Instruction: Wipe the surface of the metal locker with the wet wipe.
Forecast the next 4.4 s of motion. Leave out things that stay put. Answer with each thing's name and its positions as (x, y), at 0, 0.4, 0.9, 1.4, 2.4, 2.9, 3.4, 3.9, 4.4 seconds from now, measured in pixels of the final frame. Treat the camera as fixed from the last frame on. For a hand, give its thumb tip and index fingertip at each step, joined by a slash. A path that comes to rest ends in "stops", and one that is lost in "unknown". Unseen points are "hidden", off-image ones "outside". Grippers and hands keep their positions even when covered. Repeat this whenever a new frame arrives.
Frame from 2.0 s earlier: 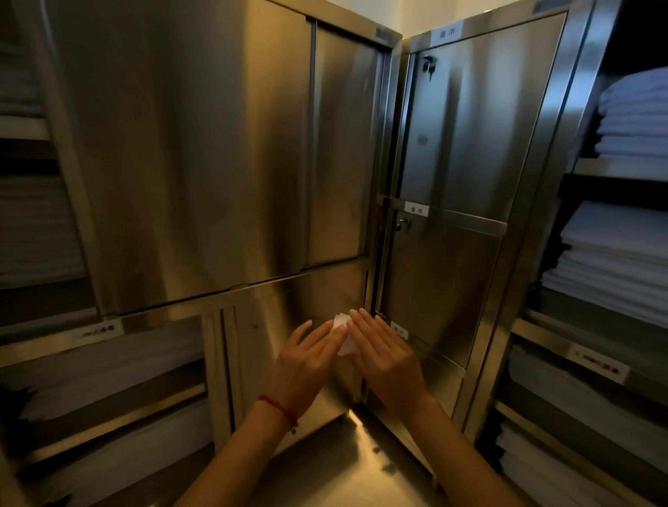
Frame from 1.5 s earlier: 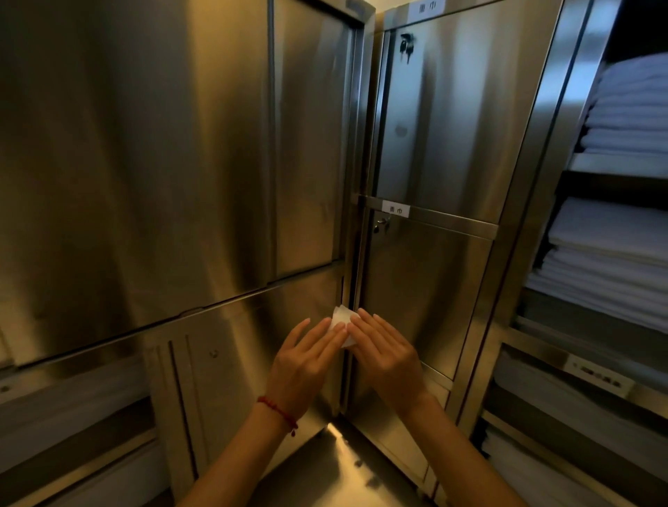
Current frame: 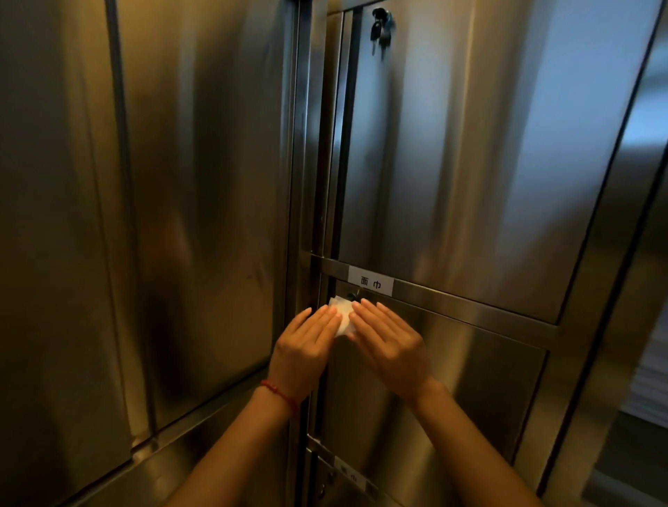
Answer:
white wet wipe: (342, 315) (337, 287) (350, 251) (351, 208) (345, 137) (349, 118) (346, 104) (346, 92) (346, 104)
left hand: (333, 349)/(338, 320) (327, 312)/(328, 288) (341, 273)/(340, 251) (344, 227)/(341, 207) (340, 155)/(335, 138) (344, 137)/(339, 119) (341, 124)/(336, 109) (343, 113)/(337, 97) (344, 129)/(342, 109)
right hand: (351, 330)/(351, 311) (346, 298)/(348, 283) (370, 258)/(370, 245) (375, 212)/(372, 198) (375, 148)/(375, 128) (373, 137)/(378, 120) (372, 137)/(379, 120) (378, 144)/(380, 122) (378, 146)/(380, 121)

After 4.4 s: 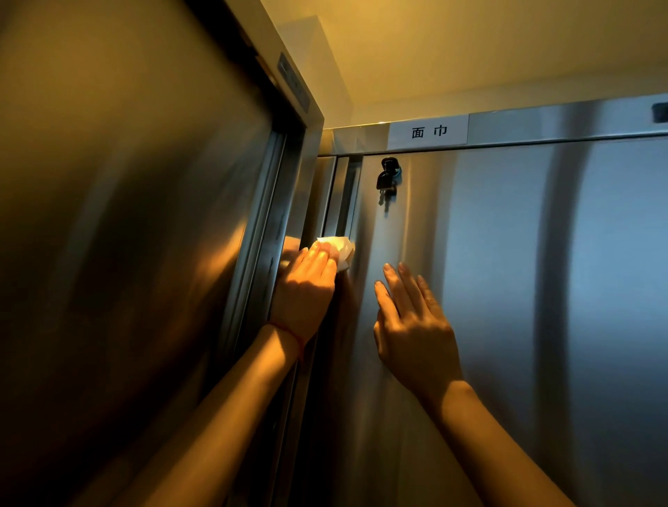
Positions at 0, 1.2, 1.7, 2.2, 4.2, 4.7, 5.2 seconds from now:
white wet wipe: (335, 252) hidden hidden (337, 248) hidden hidden (312, 368)

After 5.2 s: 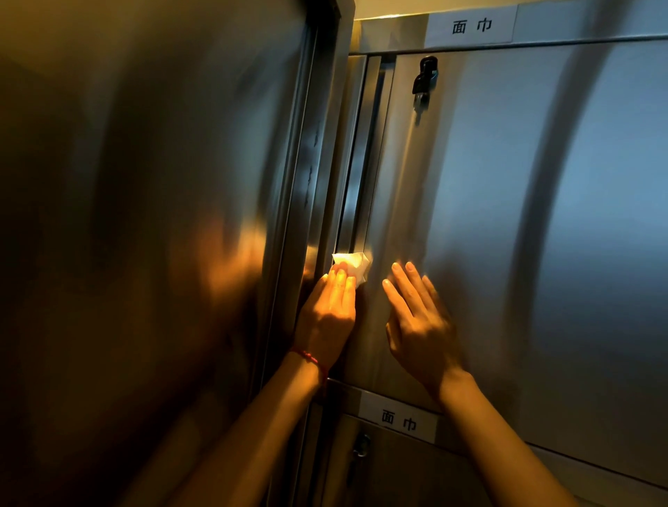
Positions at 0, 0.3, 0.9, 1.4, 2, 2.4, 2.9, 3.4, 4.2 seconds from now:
white wet wipe: (351, 266) (349, 292) (348, 373) (331, 433) (319, 482) (318, 460) (316, 455) (314, 474) outside
left hand: (348, 284)/(356, 280) (341, 312)/(354, 310) (332, 397)/(347, 382) (318, 470)/(328, 448) outside/(314, 495) (310, 482)/(317, 463) (314, 481)/(317, 461) outside/(316, 494) outside
right hand: (397, 312)/(392, 284) (389, 356)/(388, 313) (387, 443)/(388, 391) outside/(384, 461) outside outside/(362, 503) outside/(362, 488) outside/(362, 493) outside

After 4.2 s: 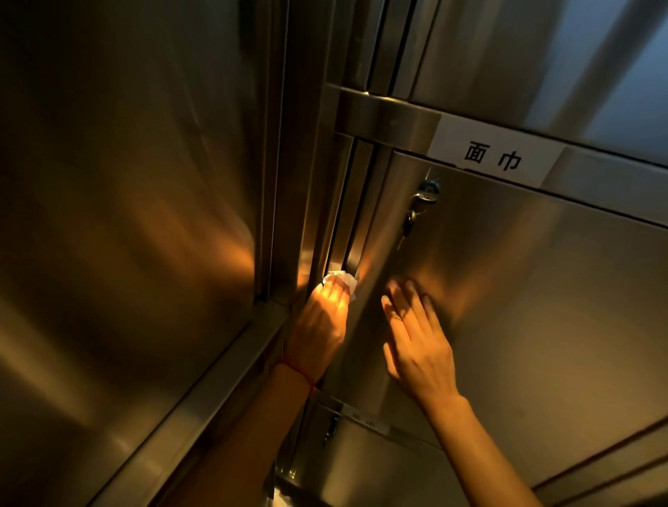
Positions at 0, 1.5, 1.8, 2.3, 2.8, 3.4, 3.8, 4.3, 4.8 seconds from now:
white wet wipe: (340, 283) (443, 344) (513, 353) (622, 380) outside outside hidden hidden hidden
left hand: (336, 324)/(343, 296) (424, 399)/(437, 355) (485, 412)/(506, 364) (567, 432)/(611, 389) outside outside unknown
right hand: (389, 344)/(392, 297) (473, 388)/(482, 349) (541, 406)/(557, 367) (644, 448)/outside outside outside unknown

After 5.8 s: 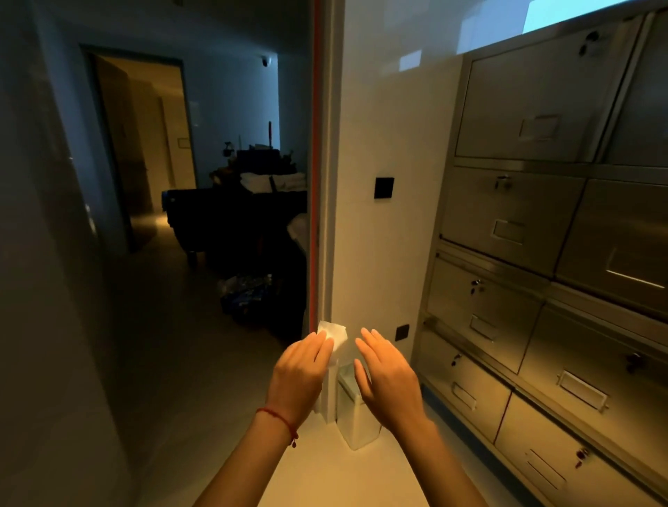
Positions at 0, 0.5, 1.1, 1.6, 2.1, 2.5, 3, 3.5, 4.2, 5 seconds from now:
white wet wipe: (333, 337) (362, 289) (370, 252) (385, 249) (392, 243) (391, 252) (381, 279) (379, 301) (375, 328) (371, 330)
left hand: (329, 386)/(329, 348) (355, 320)/(359, 296) (359, 269)/(366, 255) (374, 267)/(382, 252) (383, 252)/(390, 245) (384, 256)/(388, 256) (374, 284)/(379, 281) (375, 301)/(376, 305) (369, 330)/(372, 328) (366, 330)/(368, 330)
right hand: (353, 368)/(359, 343) (382, 313)/(385, 295) (386, 269)/(390, 256) (396, 264)/(399, 253) (406, 258)/(407, 249) (401, 270)/(402, 259) (387, 298)/(390, 289) (390, 293)/(391, 308) (386, 319)/(386, 329) (380, 322)/(381, 331)

